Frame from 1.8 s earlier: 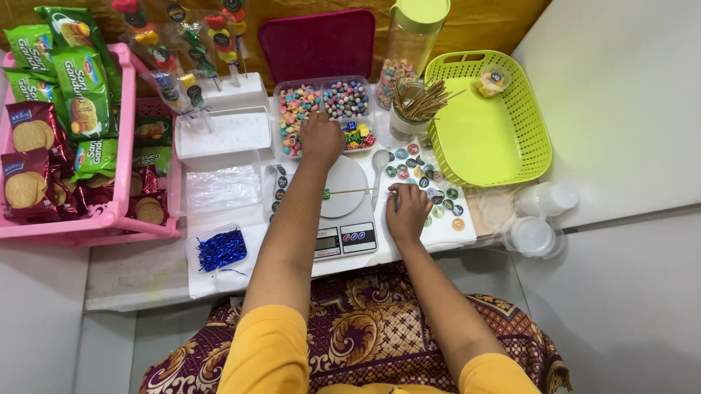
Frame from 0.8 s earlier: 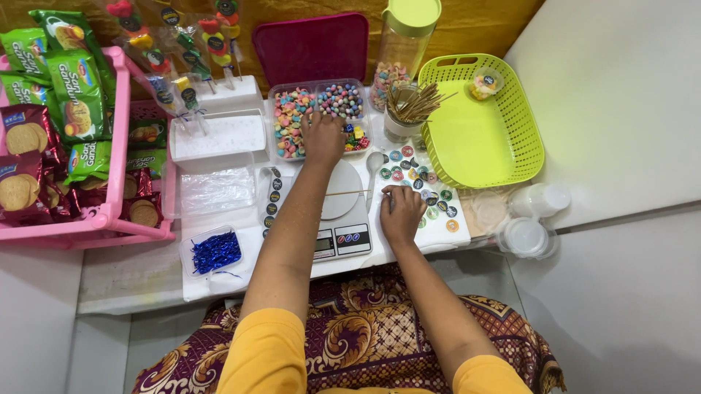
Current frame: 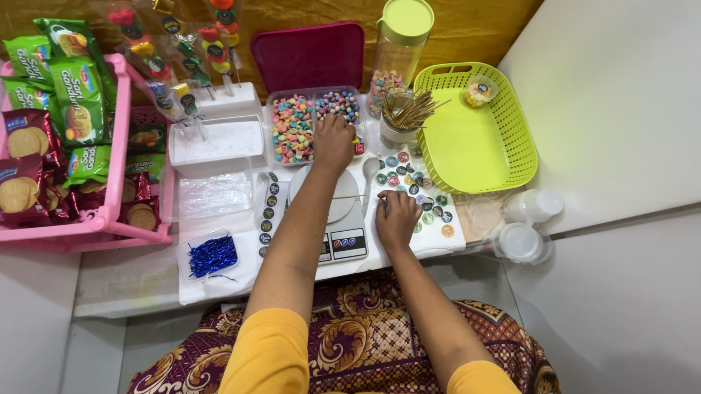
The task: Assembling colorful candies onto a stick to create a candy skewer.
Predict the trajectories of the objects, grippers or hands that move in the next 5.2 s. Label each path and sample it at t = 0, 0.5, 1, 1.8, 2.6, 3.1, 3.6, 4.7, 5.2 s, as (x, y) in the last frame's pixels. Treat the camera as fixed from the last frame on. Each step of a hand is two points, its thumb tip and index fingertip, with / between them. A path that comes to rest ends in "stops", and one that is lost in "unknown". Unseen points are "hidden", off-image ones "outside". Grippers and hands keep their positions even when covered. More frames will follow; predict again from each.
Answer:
wooden skewer with green candy: (344, 198) (344, 198) (344, 198) (334, 206) (335, 207) (332, 208) (333, 209) stops
yellow cube candy: hidden (350, 139) (297, 195) (300, 207) (302, 210) (305, 211) (309, 211) (316, 211) (316, 206)
left hand: (350, 134)/(349, 135) (353, 145)/(345, 139) (298, 202)/(291, 190) (299, 214)/(291, 199) (301, 219)/(302, 206) (306, 217)/(306, 206) (312, 224)/(309, 205) (318, 220)/(315, 204) (330, 168)/(336, 163)
right hand: (381, 202)/(380, 199) (378, 204)/(377, 199) (372, 208)/(368, 197) (370, 206)/(365, 202) (369, 206)/(365, 201) (363, 207)/(358, 203) (365, 208)/(359, 201) (369, 206)/(365, 200) (373, 208)/(364, 196)

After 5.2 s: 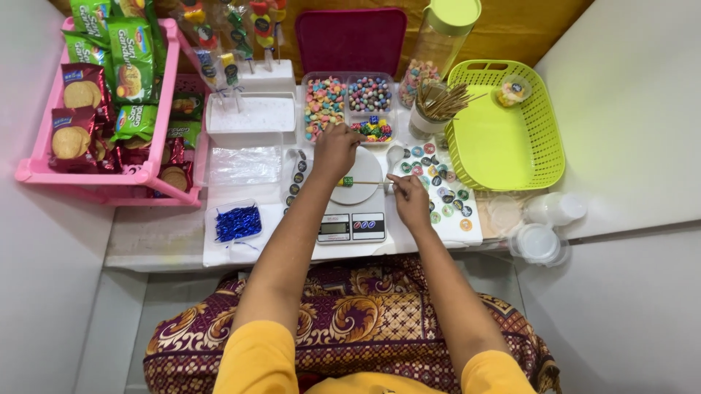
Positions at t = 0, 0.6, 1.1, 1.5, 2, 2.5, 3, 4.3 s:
red-orange cube candy: hidden hidden (351, 130) (329, 170) (331, 175) (332, 175) (332, 177) (337, 173)
left hand: (357, 145)/(363, 141) (368, 140)/(368, 136) (359, 134)/(359, 127) (323, 174)/(323, 167) (323, 181)/(329, 164) (326, 182)/(330, 170) (328, 184)/(332, 173) (335, 163)/(330, 148)
right hand: (394, 189)/(386, 176) (391, 190)/(386, 180) (388, 188)/(386, 183) (397, 189)/(394, 184) (398, 190)/(395, 187) (395, 192)/(393, 188) (393, 190)/(390, 186) (403, 186)/(402, 168)

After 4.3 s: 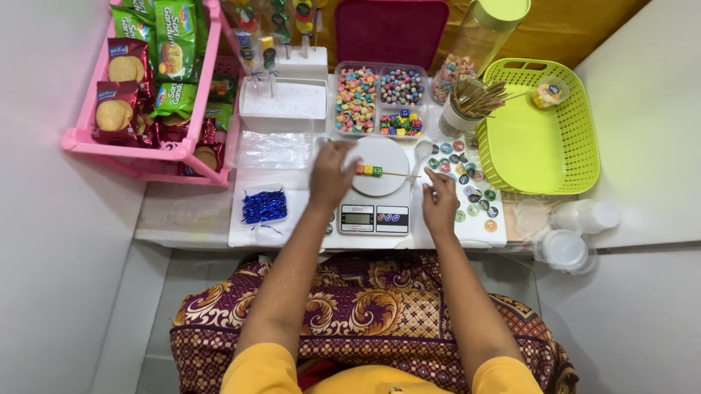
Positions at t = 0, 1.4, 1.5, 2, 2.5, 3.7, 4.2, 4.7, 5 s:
wooden skewer with green candy: (387, 173) (384, 172) (384, 172) (384, 172) (390, 178) (376, 182) (374, 183) (373, 191) (376, 199)
yellow cube candy: (368, 170) (367, 169) (367, 169) (367, 169) (375, 168) (361, 168) (359, 169) (366, 172) (379, 185)
red-orange cube candy: (359, 169) (358, 168) (358, 168) (358, 168) (367, 163) (353, 161) (353, 161) (363, 163) (379, 173)
small clear plastic bag: hidden (358, 153) (362, 158) (357, 160) (344, 163) (360, 167) (359, 168) (367, 173) (378, 183)
left hand: (359, 159)/(355, 143) (344, 142)/(335, 131) (353, 149)/(347, 141) (351, 165)/(349, 166) (338, 158)/(333, 167) (377, 180)/(371, 179) (382, 183)/(376, 178) (380, 191)/(374, 190) (381, 204)/(380, 202)
right hand: (425, 186)/(425, 169) (374, 179)/(381, 156) (370, 177)/(378, 157) (404, 172)/(402, 157) (412, 191)/(410, 187) (394, 201)/(395, 196) (392, 202)/(394, 196) (398, 196)/(404, 184) (379, 193)/(382, 187)

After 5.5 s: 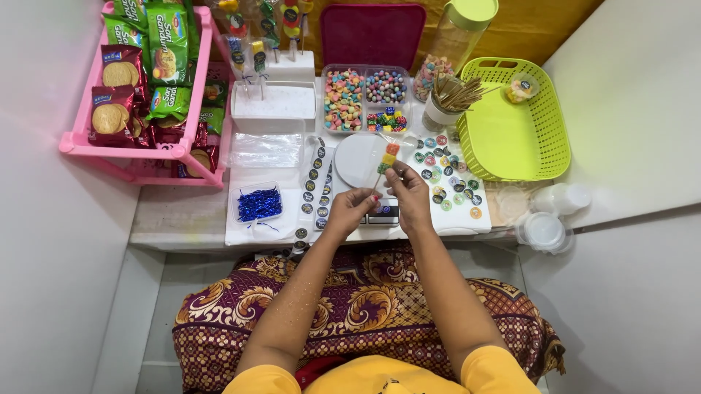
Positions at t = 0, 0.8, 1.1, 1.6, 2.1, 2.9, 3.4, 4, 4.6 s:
wooden skewer with green candy: (381, 174) (377, 175) (368, 177) (368, 180) (359, 179) (361, 185) (362, 188) (365, 186) (368, 185)
yellow cube candy: (388, 159) (383, 157) (372, 159) (367, 160) (359, 163) (362, 170) (364, 174) (368, 172) (373, 170)
red-orange cube candy: (392, 149) (386, 147) (374, 148) (367, 149) (359, 153) (361, 154) (364, 164) (354, 150) (377, 159)
small clear plastic bag: (388, 160) (383, 159) (372, 159) (367, 161) (359, 162) (363, 156) (365, 173) (355, 150) (373, 169)
shiny blue twist tie: hidden hidden hidden hidden hidden hidden hidden (339, 157) (369, 188)
left hand: (376, 199)/(377, 194) (369, 183)/(367, 175) (364, 178)/(363, 173) (367, 185)/(371, 185) (358, 182)/(362, 182) (359, 190)/(368, 191) (366, 193)/(374, 198) (351, 185)/(357, 182) (367, 187)/(363, 183)
right hand: (388, 170)/(390, 163) (377, 176)/(376, 171) (367, 178)/(367, 175) (368, 179)/(369, 175) (365, 186)/(365, 178) (332, 186)/(319, 175) (264, 200)/(261, 197) (349, 163)/(343, 156) (374, 188)/(371, 190)

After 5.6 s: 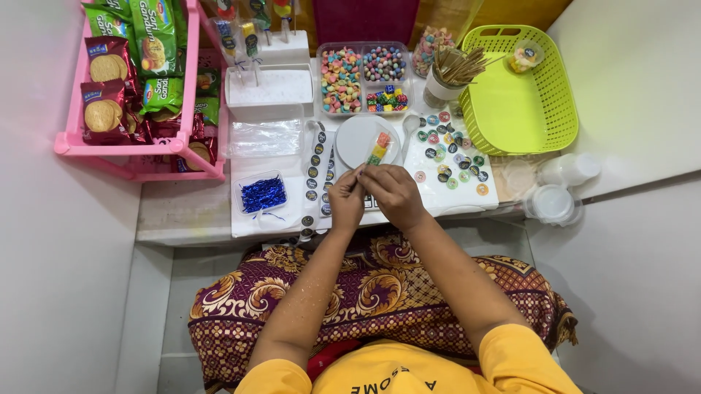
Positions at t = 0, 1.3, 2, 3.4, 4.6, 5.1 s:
yellow cube candy: (379, 151) (385, 155) (374, 153) (369, 153) (377, 158) (360, 147)
red-orange cube candy: (383, 140) (392, 147) (380, 144) (370, 141) (378, 146) (358, 137)
small clear plastic bag: (379, 150) (385, 153) (374, 152) (370, 152) (377, 157) (360, 149)
shiny blue twist tie: (360, 175) (368, 172) (362, 175) (367, 176) (376, 179) (366, 172)
left hand: (367, 174)/(369, 163) (368, 173)/(371, 165) (357, 170)/(357, 172) (361, 171)/(357, 167) (378, 179)/(375, 170) (363, 172)/(361, 167)
right hand: (365, 177)/(358, 176) (368, 173)/(368, 170) (367, 178)/(370, 176) (370, 178)/(372, 180) (378, 173)/(382, 162) (371, 173)/(370, 169)

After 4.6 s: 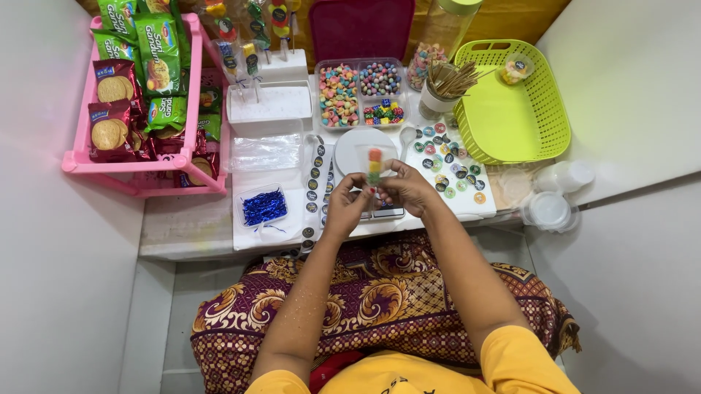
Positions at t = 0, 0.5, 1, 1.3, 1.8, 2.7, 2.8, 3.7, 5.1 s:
wooden skewer with green candy: (372, 184) (363, 180) (367, 180) (360, 179) (368, 183) (372, 186) (368, 183) (374, 185) (373, 201)
yellow cube candy: (375, 166) (358, 157) (367, 160) (356, 156) (369, 164) (374, 167) (368, 162) (376, 167) (375, 189)
red-orange cube candy: (375, 155) (355, 147) (367, 151) (353, 146) (370, 152) (375, 156) (367, 151) (377, 156) (376, 179)
small clear plastic bag: (375, 165) (358, 158) (367, 162) (356, 158) (369, 164) (374, 167) (368, 163) (376, 167) (375, 187)
left hand: (375, 187)/(372, 178) (361, 181)/(359, 176) (367, 184)/(363, 174) (357, 181)/(356, 173) (368, 186)/(367, 178) (372, 189)/(370, 179) (368, 185)/(366, 176) (373, 189)/(369, 181) (377, 193)/(368, 175)
right hand: (375, 181)/(379, 170) (369, 182)/(368, 177) (378, 177)/(378, 167) (367, 185)/(366, 177) (377, 188)/(378, 190) (378, 189)/(378, 190) (378, 183)/(376, 183) (380, 173)/(377, 162) (373, 177)/(374, 165)

